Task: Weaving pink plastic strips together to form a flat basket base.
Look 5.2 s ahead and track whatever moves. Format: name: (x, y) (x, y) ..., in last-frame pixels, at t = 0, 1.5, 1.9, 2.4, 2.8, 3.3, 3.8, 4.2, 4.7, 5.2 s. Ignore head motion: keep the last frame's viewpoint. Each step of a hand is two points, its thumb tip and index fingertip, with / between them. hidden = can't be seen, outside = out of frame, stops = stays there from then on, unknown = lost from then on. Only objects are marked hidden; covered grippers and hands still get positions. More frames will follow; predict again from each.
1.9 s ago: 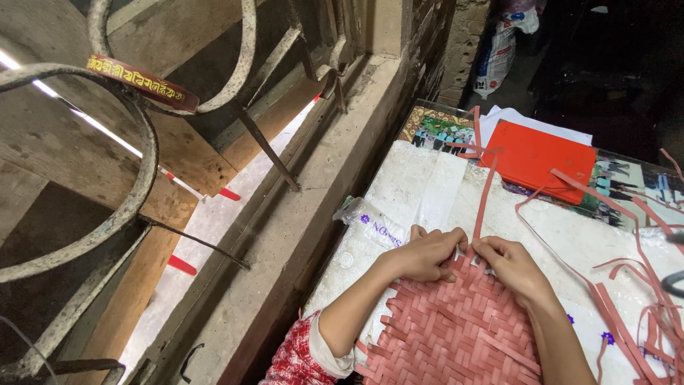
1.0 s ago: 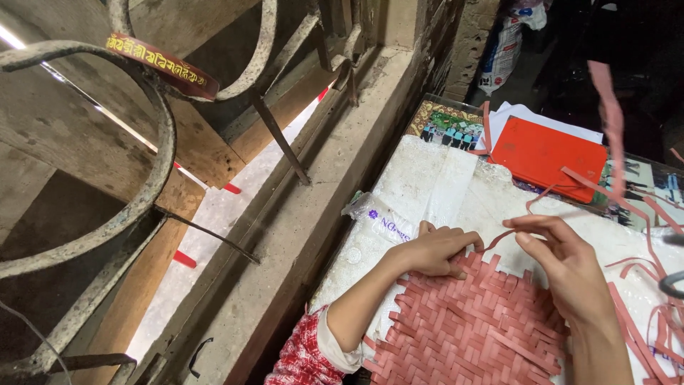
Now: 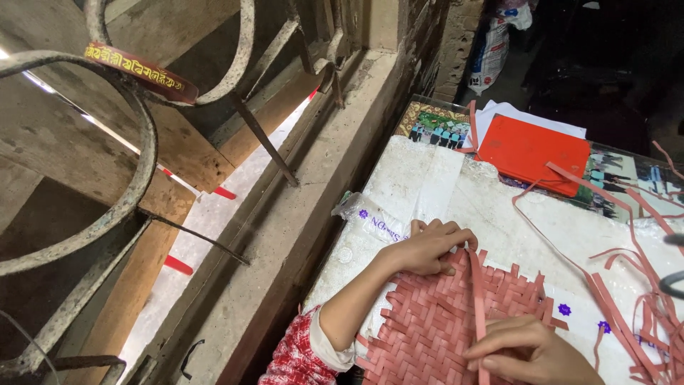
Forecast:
long pink plastic strip: (479, 305) (500, 277) (521, 278) (497, 273) (493, 273) (538, 231) (550, 225) (558, 221) (560, 214) (535, 213)
left hand: (449, 264)/(470, 252) (455, 259)/(463, 253) (457, 255)/(474, 241) (491, 274)/(492, 272) (490, 264)/(493, 262) (458, 275)/(460, 240) (459, 278)/(452, 251) (466, 276)/(459, 256) (468, 272)/(459, 255) (460, 267)/(457, 255)
right hand: (479, 361)/(464, 357) (491, 295)/(477, 307) (501, 313)/(494, 306) (477, 297)/(487, 308) (475, 312)/(483, 328) (505, 273)/(497, 282) (505, 282)/(501, 274) (497, 281)/(506, 277) (487, 280)/(487, 275) (469, 284)/(478, 280)

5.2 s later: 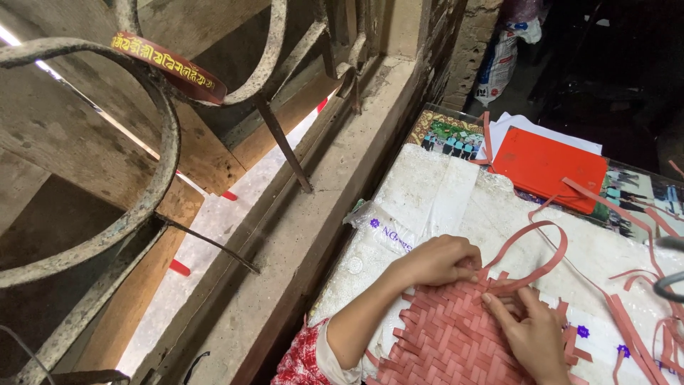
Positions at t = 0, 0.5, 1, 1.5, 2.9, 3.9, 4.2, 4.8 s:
long pink plastic strip: (558, 229) (550, 227) (546, 230) (544, 227) (517, 219) (504, 213) (498, 212) (498, 214)
left hand: (478, 282)/(474, 269) (467, 301)/(471, 266) (456, 301)/(463, 274) (458, 302)/(463, 274) (459, 303)/(465, 276) (459, 297)/(464, 277) stops
right hand: (487, 300)/(495, 296) (480, 306)/(481, 296) (477, 303)/(481, 298) (484, 297)/(488, 301) (480, 290)/(478, 292) (471, 282)/(471, 287) (466, 285)/(465, 289) (470, 290)/(470, 294)

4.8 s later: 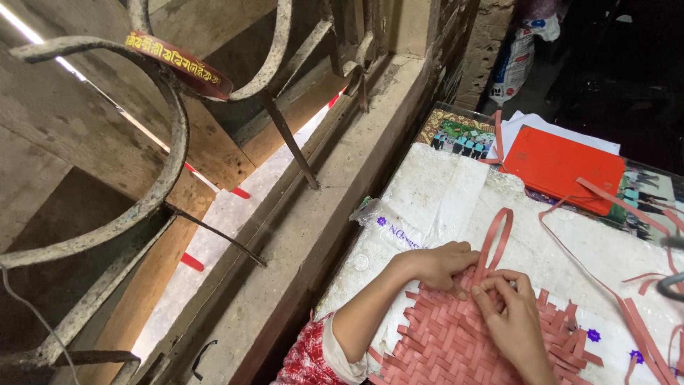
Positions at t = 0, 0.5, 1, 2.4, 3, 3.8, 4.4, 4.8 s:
long pink plastic strip: (506, 214) (509, 219) (515, 221) (530, 224) (537, 226) (556, 227) (556, 222) (570, 221)
left hand: (463, 296)/(474, 275) (459, 292)/(473, 273) (458, 292)/(476, 274) (466, 300)/(467, 298) (484, 304)/(475, 295) (484, 308)/(477, 297) (489, 308)/(480, 287) (507, 305)/(500, 298)
right hand: (476, 290)/(477, 294) (480, 287)/(480, 295) (485, 287)/(485, 291) (481, 307)/(483, 304) (488, 303)/(495, 311) (505, 292)/(510, 297) (511, 285)/(513, 296) (532, 278)/(523, 286)

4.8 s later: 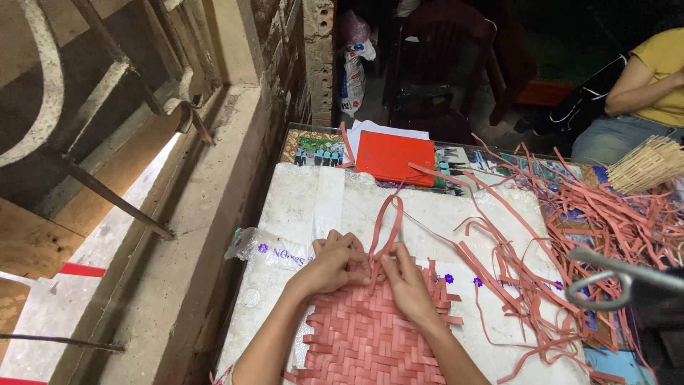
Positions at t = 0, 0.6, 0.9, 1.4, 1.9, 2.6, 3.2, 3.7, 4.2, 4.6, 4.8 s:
long pink plastic strip: (395, 200) (395, 198) (392, 198) (399, 199) (401, 218) (362, 209) stops
left hand: (374, 283)/(368, 280) (378, 280)/(377, 279) (379, 276)/(378, 273) (385, 274)/(382, 272) (388, 278)/(397, 264) (387, 267)/(398, 256) (378, 252)/(375, 253) (383, 258)/(382, 257) (380, 258)/(382, 255) (384, 263)/(382, 263) (382, 259)/(377, 260)
right hand: (384, 254)/(381, 263) (389, 254)/(386, 257) (389, 256)/(385, 262) (392, 255)/(393, 263) (394, 274)/(398, 282) (404, 268)/(393, 269) (404, 268)/(410, 260) (397, 262)/(396, 255) (397, 263)/(399, 258) (401, 257)/(403, 257) (390, 267)/(391, 269)

